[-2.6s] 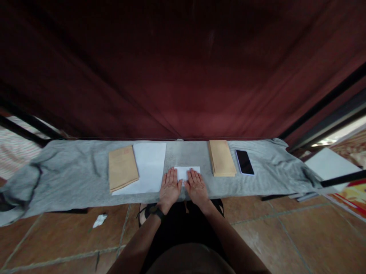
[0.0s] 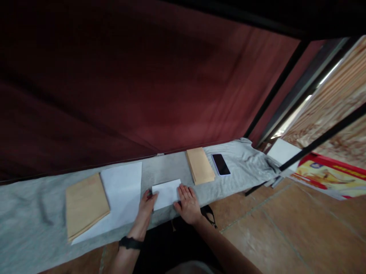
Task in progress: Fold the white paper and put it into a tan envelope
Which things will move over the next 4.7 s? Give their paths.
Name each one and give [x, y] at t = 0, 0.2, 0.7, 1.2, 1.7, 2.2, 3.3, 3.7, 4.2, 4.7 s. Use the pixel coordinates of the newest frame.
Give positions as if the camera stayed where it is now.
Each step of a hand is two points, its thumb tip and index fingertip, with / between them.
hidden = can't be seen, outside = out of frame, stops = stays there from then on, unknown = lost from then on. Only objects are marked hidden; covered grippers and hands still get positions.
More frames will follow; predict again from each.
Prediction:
left hand: [156, 194]/[152, 189] [156, 198]/[149, 188] [159, 204]/[159, 202] [158, 197]/[158, 199] [158, 201]/[156, 195] [171, 198]/[164, 188] [170, 201]/[163, 190] [173, 207]/[169, 194] [172, 218]/[162, 203] [176, 208]/[169, 196]
right hand: [174, 204]/[178, 189] [177, 205]/[177, 189] [185, 192]/[183, 194] [183, 186]/[183, 179] [171, 201]/[171, 189] [174, 200]/[172, 189] [177, 195]/[177, 184] [178, 198]/[177, 186] [177, 199]/[177, 186] [178, 199]/[178, 192]

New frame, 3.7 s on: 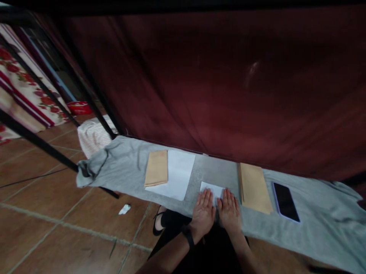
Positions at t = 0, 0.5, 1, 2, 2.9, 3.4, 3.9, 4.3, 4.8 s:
tan envelope: [157, 167] [157, 167] [157, 167] [157, 168] [161, 170] [163, 172] [172, 176] [175, 177] [175, 177]
left hand: [214, 209]/[213, 194] [210, 218]/[206, 198] [217, 212]/[213, 196] [153, 172]/[146, 172] unknown
right hand: [220, 203]/[222, 191] [219, 203]/[222, 192] [219, 204]/[220, 197] [220, 204]/[218, 194] [219, 203]/[221, 191] [218, 201]/[224, 190] [218, 201]/[224, 190] [219, 200]/[224, 190] [212, 197]/[214, 187]

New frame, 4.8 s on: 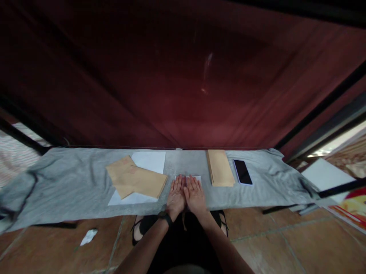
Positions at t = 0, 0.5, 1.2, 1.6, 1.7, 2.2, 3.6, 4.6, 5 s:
tan envelope: [147, 183] [147, 183] [147, 183] [147, 183] [147, 183] [147, 183] [140, 185] [162, 206] [178, 221]
left hand: [182, 192]/[185, 179] [184, 191]/[185, 178] [184, 207]/[186, 193] [181, 212]/[180, 196] [181, 213]/[180, 196] [179, 213]/[178, 198] [149, 197]/[144, 174] [164, 224]/[170, 192] [177, 243]/[186, 207]
right hand: [186, 190]/[187, 179] [190, 191]/[191, 181] [188, 199]/[188, 187] [197, 205]/[198, 191] [197, 205]/[199, 191] [192, 207]/[190, 194] [160, 185]/[157, 188] [186, 203]/[183, 204] [196, 225]/[191, 219]

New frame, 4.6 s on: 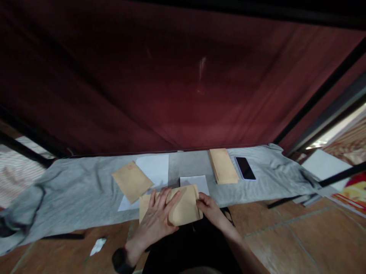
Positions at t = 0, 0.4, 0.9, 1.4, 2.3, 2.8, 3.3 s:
tan envelope: [172, 206] [188, 220] [198, 224] [198, 228] [202, 235] [206, 241] [205, 242]
left hand: [175, 224]/[178, 192] [189, 241]/[195, 205] [193, 241]/[202, 210] [194, 242]/[204, 218] [193, 250]/[203, 221] [195, 256]/[205, 224] [194, 258]/[208, 230]
right hand: [195, 201]/[191, 203] [207, 221]/[201, 216] unknown

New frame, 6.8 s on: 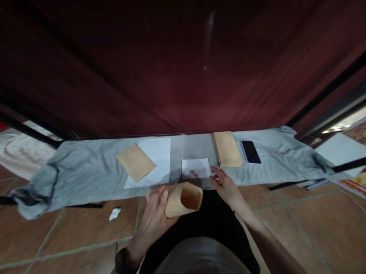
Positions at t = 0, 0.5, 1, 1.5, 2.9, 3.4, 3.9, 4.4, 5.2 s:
folded white paper: [196, 168] [196, 168] [196, 169] [200, 166] [199, 169] [205, 175] [204, 175] [194, 179] [204, 177]
tan envelope: [176, 200] [171, 197] [166, 194] [157, 188] [164, 178] [167, 177] [170, 173] [176, 177] [187, 176]
right hand: [212, 178]/[210, 169] [204, 172]/[209, 168] [204, 173]/[209, 168] [209, 170]/[210, 169] [214, 172]/[211, 175] [220, 174]/[219, 180] [218, 175]/[215, 181] [203, 182]/[200, 184] [210, 176]/[207, 176]

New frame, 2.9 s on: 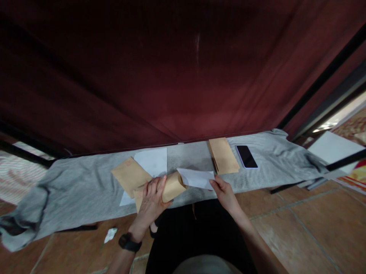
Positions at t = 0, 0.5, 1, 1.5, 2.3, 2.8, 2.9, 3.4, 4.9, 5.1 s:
folded white paper: [196, 179] [203, 185] [202, 184] [194, 189] [204, 189] [207, 188] [207, 189] hidden hidden hidden
tan envelope: [161, 191] [164, 190] [166, 186] [172, 190] [183, 188] [181, 188] [182, 189] [186, 174] [188, 173] [191, 167]
left hand: [169, 198]/[165, 177] [170, 196]/[165, 178] [172, 193]/[167, 180] [178, 195]/[170, 179] [182, 195]/[184, 178] [182, 196]/[187, 178] [182, 196]/[187, 178] [178, 193]/[164, 180] [190, 188]/[188, 184] [187, 180]/[185, 178]
right hand: [211, 181]/[208, 184] [217, 183]/[216, 190] [214, 185]/[212, 191] [199, 194]/[196, 196] [207, 186]/[203, 186] [208, 186]/[207, 183] [208, 186]/[209, 178] [208, 184]/[207, 183] [205, 184]/[206, 185] [203, 180]/[205, 183]

